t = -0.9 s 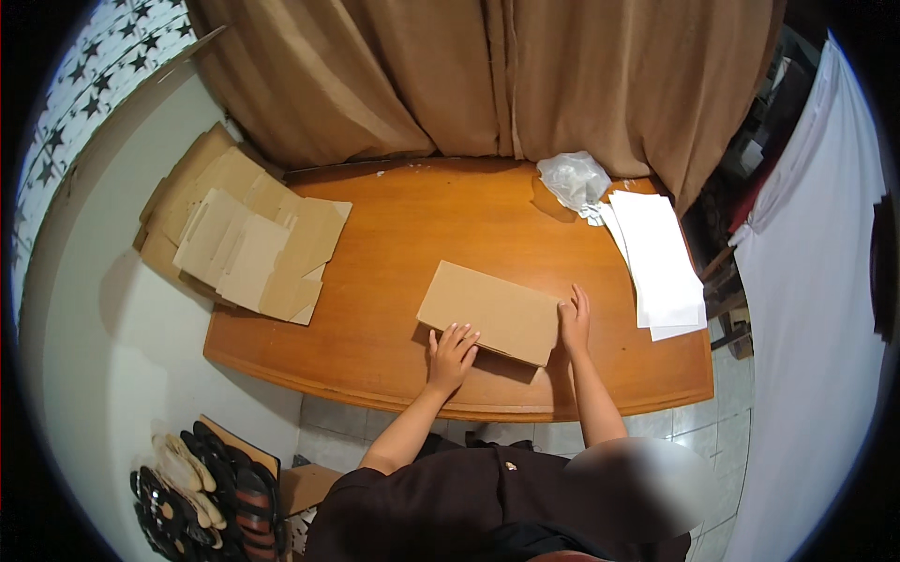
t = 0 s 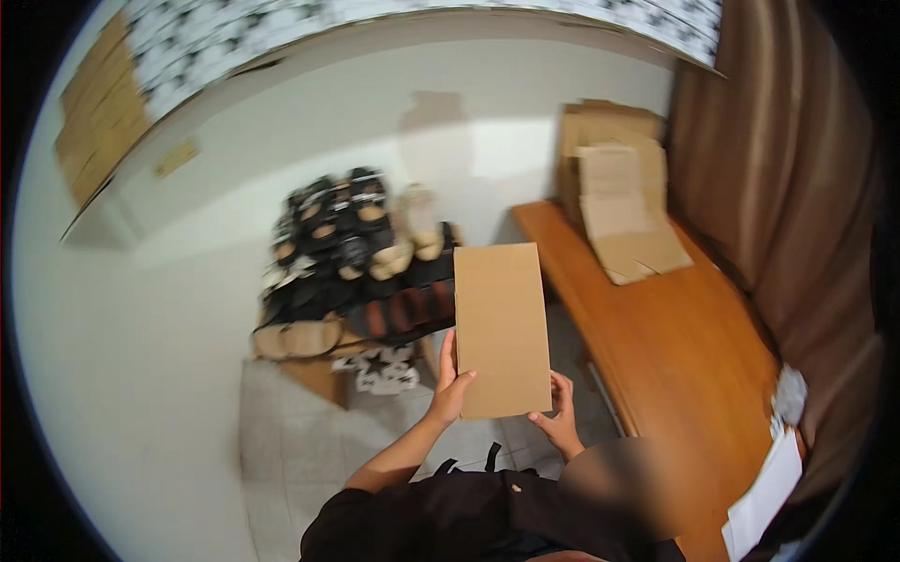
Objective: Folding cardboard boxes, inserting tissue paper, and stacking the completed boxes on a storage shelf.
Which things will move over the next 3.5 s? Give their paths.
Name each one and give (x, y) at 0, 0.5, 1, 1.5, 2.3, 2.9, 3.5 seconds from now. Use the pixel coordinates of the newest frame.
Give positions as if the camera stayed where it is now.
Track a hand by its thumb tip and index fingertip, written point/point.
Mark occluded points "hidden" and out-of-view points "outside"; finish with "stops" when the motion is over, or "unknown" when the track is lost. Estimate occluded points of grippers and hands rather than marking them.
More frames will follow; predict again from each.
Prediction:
plain brown cardboard shoebox: (501, 330) (216, 385) (105, 335) (42, 269) (48, 157) (56, 135) hidden
left hand: (475, 374)/(452, 331) (251, 457)/(212, 428) (149, 388)/(115, 378) (54, 297)/(32, 293) (80, 210)/(71, 196) (82, 213)/(78, 194) (81, 211)/(81, 195)
right hand: (525, 416)/(546, 375) (290, 431)/(279, 391) (141, 362)/(123, 322) (61, 265)/(47, 277) unknown

